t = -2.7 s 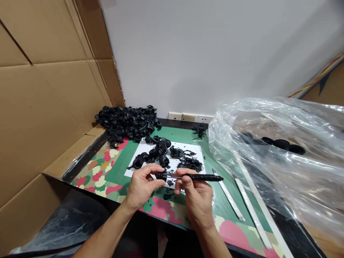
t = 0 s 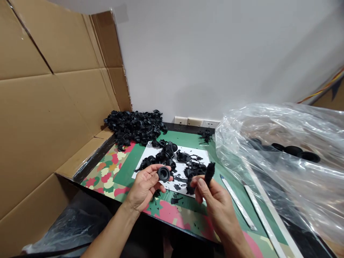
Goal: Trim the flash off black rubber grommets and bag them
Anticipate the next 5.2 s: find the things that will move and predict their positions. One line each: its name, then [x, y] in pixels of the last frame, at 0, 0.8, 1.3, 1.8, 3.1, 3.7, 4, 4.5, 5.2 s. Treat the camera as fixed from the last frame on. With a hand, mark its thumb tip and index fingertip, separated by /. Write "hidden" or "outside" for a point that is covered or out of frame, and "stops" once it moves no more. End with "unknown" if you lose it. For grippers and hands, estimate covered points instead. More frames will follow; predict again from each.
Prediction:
black rubber grommet: [164, 174] [159, 188] [162, 197] [170, 192] [174, 188] [175, 188] [176, 187] stops
black pen-shaped trimming tool: [207, 178] [218, 203] [211, 218] [205, 206] [207, 205] [205, 202] [208, 215] [210, 205] [198, 220]
left hand: [163, 173]/[164, 168] [158, 187]/[161, 183] [161, 195]/[166, 190] [169, 189]/[173, 184] [173, 185]/[176, 182] [174, 184]/[177, 181] [175, 185]/[177, 181] stops
right hand: [198, 179]/[193, 184] [206, 201]/[196, 201] [184, 210]/[179, 200] [183, 202]/[180, 197] [186, 197]/[181, 193] [184, 194]/[180, 192] [185, 197]/[181, 194] [188, 196]/[183, 191] [183, 199]/[177, 194]

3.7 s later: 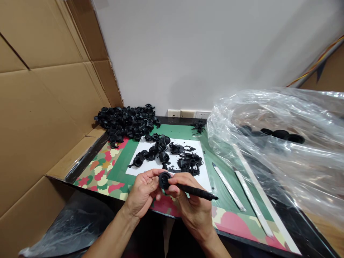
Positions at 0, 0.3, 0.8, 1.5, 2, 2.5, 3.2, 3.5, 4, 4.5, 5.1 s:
black rubber grommet: [165, 181] [166, 179] [166, 179] [167, 179] [165, 178] [166, 178] [166, 178] [165, 178] [168, 174] [168, 174] [165, 174]
black pen-shaped trimming tool: [193, 191] [196, 204] [198, 194] [186, 209] [218, 196] [195, 193] [204, 215] [222, 181] [182, 170] [186, 167] [176, 180]
left hand: [163, 177]/[167, 173] [164, 177]/[167, 174] [164, 175]/[168, 173] [167, 176]/[168, 172] [164, 174]/[168, 172] [164, 175]/[168, 172] [165, 175]/[169, 172] [164, 174]/[168, 171] [168, 172]/[164, 169] [168, 172]/[161, 168] [167, 172]/[157, 170]
right hand: [173, 186]/[169, 184] [173, 188]/[170, 185] [177, 187]/[172, 183] [172, 190]/[166, 186] [192, 184]/[187, 182] [176, 187]/[171, 183] [181, 192]/[175, 188] [203, 176]/[195, 177] [174, 168]/[174, 176] [173, 170]/[174, 173] [176, 176]/[169, 177]

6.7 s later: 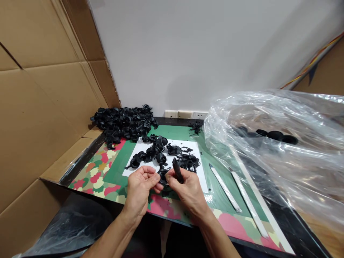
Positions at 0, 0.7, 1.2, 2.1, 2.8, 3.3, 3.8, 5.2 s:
black rubber grommet: [163, 178] [162, 184] [160, 175] [161, 177] [161, 171] [161, 173] [165, 174] [165, 175]
black pen-shaped trimming tool: [178, 173] [167, 178] [193, 173] [171, 173] [176, 169] [179, 168] stops
right hand: [169, 178]/[169, 183] [171, 181]/[167, 183] [178, 172]/[178, 176] [165, 177]/[166, 184] [167, 173]/[168, 178] [163, 172]/[167, 176] [166, 176]/[173, 177] [167, 176]/[175, 179]

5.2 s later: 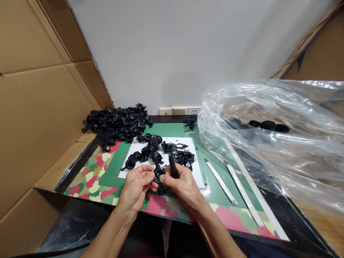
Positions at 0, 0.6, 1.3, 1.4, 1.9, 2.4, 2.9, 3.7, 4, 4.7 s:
black pen-shaped trimming tool: [174, 168] [167, 175] [187, 168] [198, 166] [206, 178] [193, 187] [191, 188] [203, 189] [196, 188] [193, 185]
right hand: [161, 177]/[169, 179] [162, 173]/[160, 181] [172, 166]/[171, 171] [182, 160]/[176, 164] [185, 174]/[179, 178] [170, 180]/[168, 179] [169, 180]/[166, 179] [177, 180]/[176, 181] [172, 181]/[169, 182] [170, 179]/[168, 179]

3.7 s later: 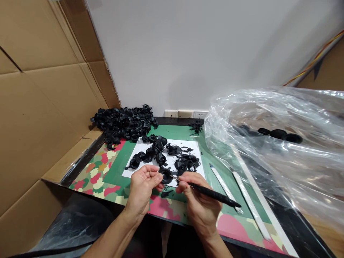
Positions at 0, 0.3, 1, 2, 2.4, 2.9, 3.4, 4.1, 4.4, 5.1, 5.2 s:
black pen-shaped trimming tool: [209, 193] [201, 191] [199, 188] [206, 191] [199, 193] [200, 190] [191, 200] [214, 177] [182, 173] [179, 170] [179, 170]
right hand: [182, 181]/[181, 183] [177, 182]/[174, 183] [175, 180]/[173, 180] [181, 182]/[179, 183] [175, 183]/[173, 184] [176, 181]/[174, 182] [173, 184]/[169, 185] [197, 174]/[192, 177] [173, 174]/[172, 174] [166, 179]/[170, 181] [167, 180]/[170, 180]

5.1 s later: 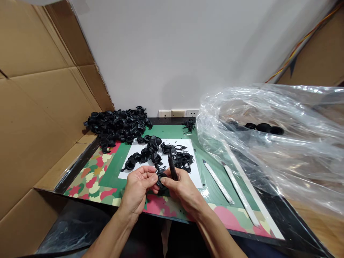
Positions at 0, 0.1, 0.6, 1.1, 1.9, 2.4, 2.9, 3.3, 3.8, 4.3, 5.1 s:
black rubber grommet: [161, 181] [162, 181] [161, 179] [159, 176] [160, 179] [159, 178] [158, 176] [158, 179] [158, 184] [156, 175] [158, 178]
black pen-shaped trimming tool: [173, 168] [173, 169] [173, 167] [178, 166] [166, 175] [169, 177] [191, 171] [167, 178] [162, 180] [188, 170] [166, 175]
right hand: [161, 179]/[164, 180] [161, 180]/[165, 179] [161, 179]/[166, 181] [161, 174]/[165, 172] [165, 178]/[163, 184] [165, 178]/[165, 181] [176, 170]/[176, 178] [162, 177]/[162, 187] [164, 182]/[161, 184] [172, 171]/[173, 176] [163, 176]/[163, 185]

